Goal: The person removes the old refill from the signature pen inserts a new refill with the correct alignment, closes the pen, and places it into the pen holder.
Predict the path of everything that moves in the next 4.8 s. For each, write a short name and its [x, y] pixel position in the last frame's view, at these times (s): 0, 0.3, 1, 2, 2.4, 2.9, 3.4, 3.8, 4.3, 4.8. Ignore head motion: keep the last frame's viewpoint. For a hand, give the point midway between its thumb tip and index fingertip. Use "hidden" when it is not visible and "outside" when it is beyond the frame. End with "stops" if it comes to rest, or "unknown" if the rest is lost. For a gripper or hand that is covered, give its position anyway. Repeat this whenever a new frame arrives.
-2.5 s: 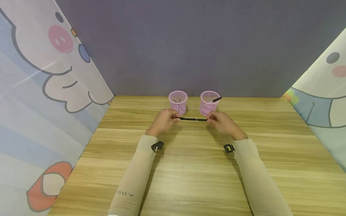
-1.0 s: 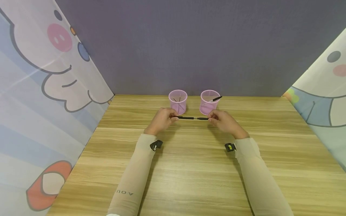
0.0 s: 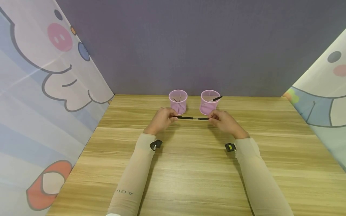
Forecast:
black pen barrel with clip: [183, 118] [183, 117] [181, 117] [180, 117] [180, 116] [179, 116] [178, 116] [178, 117] [180, 121] [182, 127]
left hand: [177, 119] [177, 119] [176, 118] [174, 118] [173, 118] [172, 117] [172, 117] [172, 118] [174, 122] [176, 128]

